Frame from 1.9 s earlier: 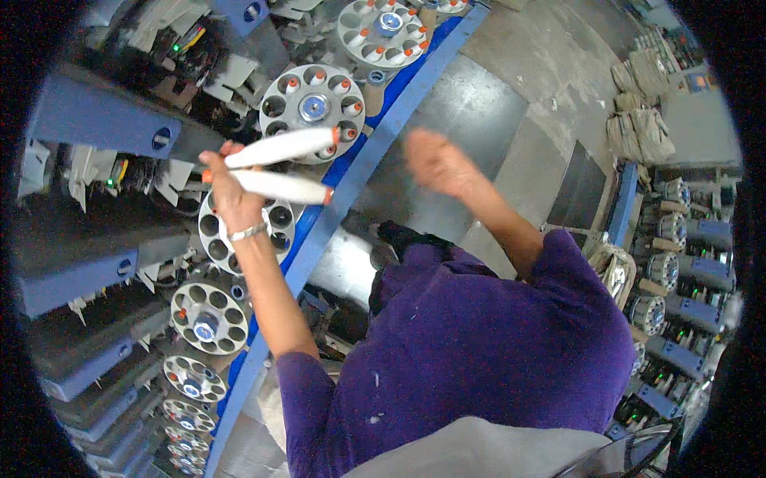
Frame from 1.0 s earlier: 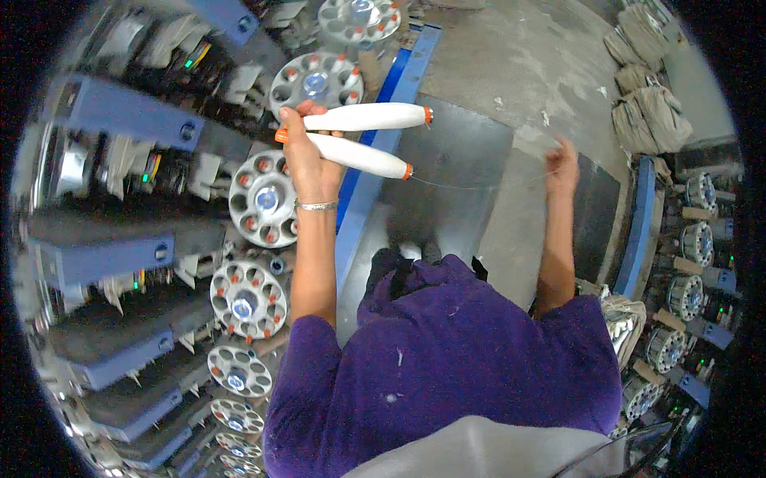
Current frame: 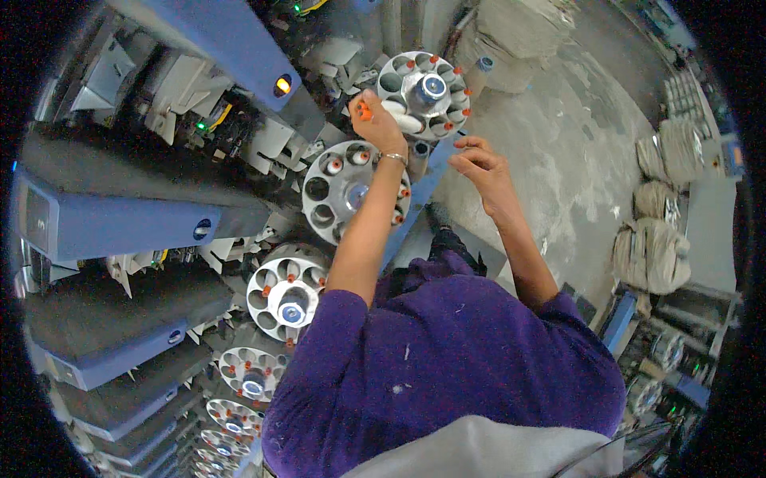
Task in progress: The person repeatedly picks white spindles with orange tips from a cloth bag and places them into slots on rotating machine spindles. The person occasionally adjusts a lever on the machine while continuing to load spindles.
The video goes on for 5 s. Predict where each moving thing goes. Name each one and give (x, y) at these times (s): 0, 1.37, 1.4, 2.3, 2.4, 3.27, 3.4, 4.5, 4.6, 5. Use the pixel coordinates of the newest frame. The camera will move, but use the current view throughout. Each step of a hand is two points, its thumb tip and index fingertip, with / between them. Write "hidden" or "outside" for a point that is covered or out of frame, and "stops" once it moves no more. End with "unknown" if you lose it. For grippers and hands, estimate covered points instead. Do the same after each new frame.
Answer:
white spindles with orange tips: (395, 116) (396, 122) (395, 121) (422, 125) (423, 119) hidden hidden hidden hidden hidden
left hand: (368, 92)/(371, 96) (374, 123)/(373, 136) (371, 122)/(373, 137) (302, 154)/(299, 146) (300, 152)/(289, 138) (319, 76)/(332, 70) (431, 83)/(437, 80) unknown
right hand: (456, 162)/(452, 166) (407, 140)/(415, 117) (407, 141)/(415, 118) (440, 144)/(439, 123) (438, 140)/(437, 119) (390, 106)/(390, 102) (398, 47)/(398, 46) (394, 106)/(389, 103) (360, 89)/(354, 86) unknown

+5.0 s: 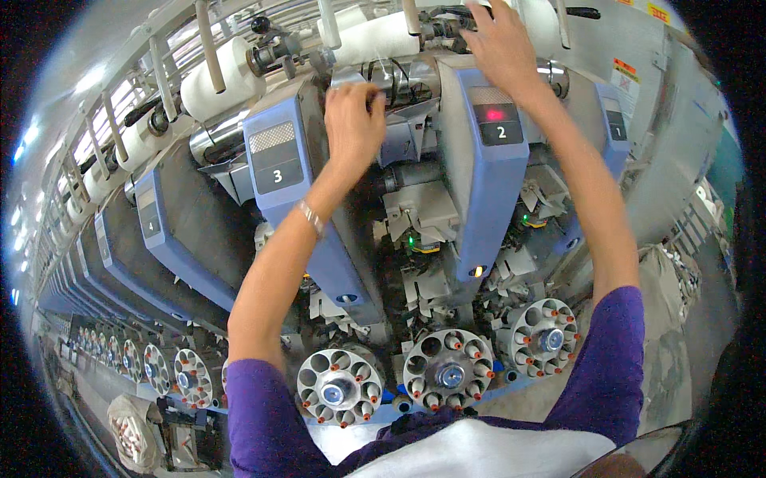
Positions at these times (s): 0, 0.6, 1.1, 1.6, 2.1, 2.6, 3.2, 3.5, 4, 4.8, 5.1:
machine cradle lever: (464, 22) (450, 19) (448, 17) hidden hidden hidden hidden hidden hidden hidden hidden
white yarn thread: hidden (393, 57) (401, 212) (443, 305) hidden hidden hidden hidden hidden hidden hidden
left hand: (382, 98)/(377, 93) (386, 49)/(397, 56) (410, 282)/(418, 291) (438, 392)/(448, 387) outside outside outside outside (157, 469)/(160, 470) (141, 462)/(143, 463) (150, 468)/(149, 464)
right hand: (467, 32)/(471, 11) (452, 2)/outside outside (414, 187)/(403, 201) (476, 270)/(488, 262) (473, 257)/(480, 252) (245, 410)/(242, 410) (191, 417)/(191, 418) (144, 431)/(142, 431) (115, 412)/(119, 416) (140, 451)/(140, 448)

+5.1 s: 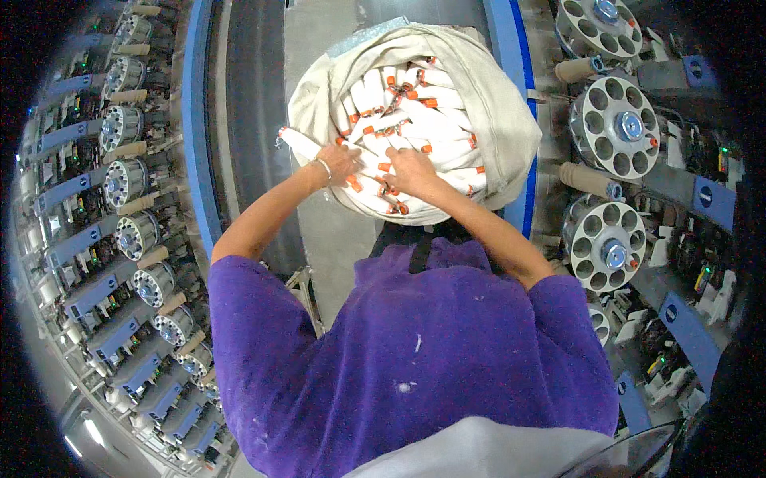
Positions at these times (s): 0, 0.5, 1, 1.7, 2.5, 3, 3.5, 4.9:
bunch of white spindles with orange tips: (306, 148) (347, 134) (352, 115) (531, 233) (580, 364) (613, 347) (616, 332) (606, 414)
pair of white spindles with orange tips: (470, 201) (438, 187) (489, 150) (486, 261) hidden hidden hidden hidden
left hand: (350, 177)/(355, 163) (365, 98)/(352, 104) (372, 86)/(362, 84) (545, 187)/(558, 190) (613, 350)/(613, 350) (634, 338)/(645, 327) (643, 318)/(650, 315) (627, 423)/(625, 410)
right hand: (388, 176)/(392, 158) (435, 188)/(435, 154) (501, 154)/(498, 135) (503, 241)/(492, 212) (561, 409)/(555, 405) (588, 352)/(591, 341) (518, 417)/(521, 414) (578, 404)/(582, 400)

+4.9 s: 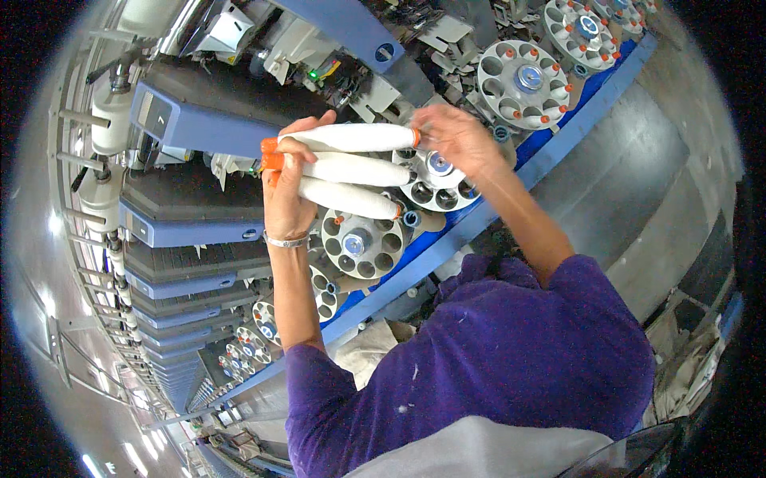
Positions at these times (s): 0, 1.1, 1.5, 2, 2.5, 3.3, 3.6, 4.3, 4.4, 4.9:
bunch of white spindles with orange tips: (347, 167) (334, 153) (329, 182) (329, 187) (413, 171) hidden hidden hidden hidden hidden
bunch of white spindles with orange tips: hidden hidden hidden hidden hidden hidden hidden (387, 434) (393, 441) (401, 412)
left hand: (287, 156)/(306, 162) (255, 162)/(280, 154) (252, 174)/(281, 168) (252, 171)/(284, 165) (386, 143)/(401, 144) (411, 146)/(410, 125) (392, 330)/(383, 326) (382, 453)/(384, 446) (381, 453)/(382, 444) (385, 408)/(390, 415)
right hand: (442, 107)/(432, 107) (425, 182)/(411, 180) (547, 122)/(540, 118) (583, 114)/(582, 105) (537, 163)/(534, 168) (452, 143)/(454, 133) (432, 143)/(413, 130) (407, 369)/(401, 371) (413, 367)/(403, 369) (404, 345)/(390, 336)

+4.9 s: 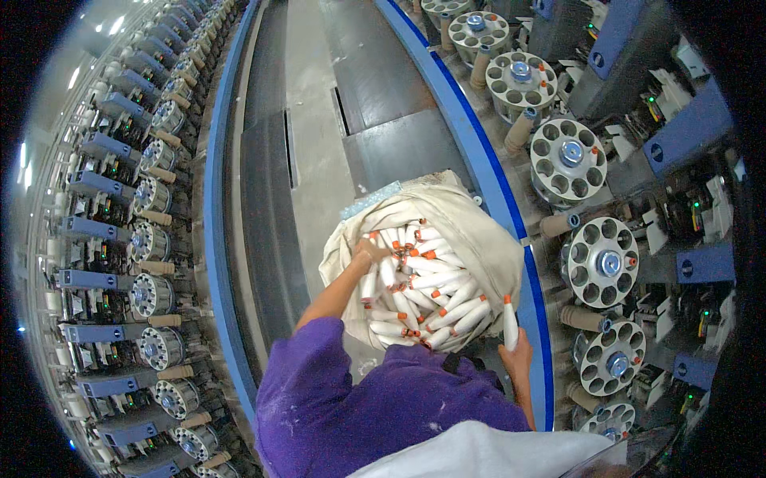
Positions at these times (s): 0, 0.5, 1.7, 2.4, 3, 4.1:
bunch of white spindles with orange tips: (377, 269) (505, 331) (646, 385) (618, 423) (652, 378) hidden
white spindle with orange tip: (510, 325) (587, 348) hidden hidden hidden hidden
left hand: (388, 250)/(368, 245) (513, 294)/(522, 300) (673, 360)/(668, 365) (619, 428)/(624, 424) (689, 356)/(683, 359) (630, 406)/(623, 409)
right hand: (501, 347)/(513, 329) (591, 367)/(595, 336) (588, 445)/(590, 440) (603, 454)/(601, 449) (617, 422)/(622, 416) (648, 407)/(644, 408)

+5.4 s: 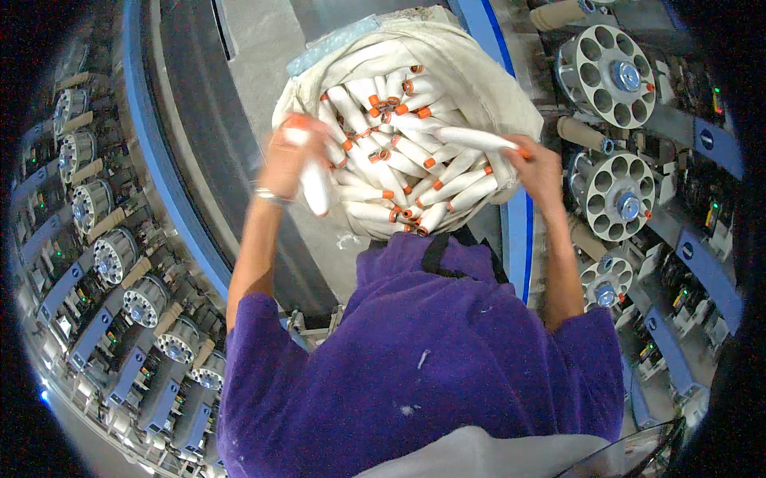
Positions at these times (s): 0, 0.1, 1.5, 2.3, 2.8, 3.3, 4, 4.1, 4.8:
bunch of white spindles with orange tips: (311, 177) (314, 198) (342, 174) (556, 307) (567, 301) (610, 323) (647, 326) (646, 325) (636, 325)
pair of white spindles with orange tips: (476, 140) (535, 142) (550, 196) (560, 343) (559, 336) (605, 319) hidden hidden hidden
left hand: (322, 142)/(321, 144) (368, 183)/(364, 173) (388, 175)/(387, 165) (589, 304)/(586, 289) (604, 286)/(600, 279) (633, 317)/(625, 313) (673, 331)/(670, 325) (673, 329)/(671, 323) (662, 326)/(660, 320)
right hand: (506, 153)/(508, 140) (544, 155)/(548, 142) (552, 211)/(561, 203) (591, 331)/(579, 322) (551, 350)/(551, 326) (596, 326)/(602, 306) (636, 332)/(625, 326) (618, 340)/(613, 334) (598, 339)/(599, 340)

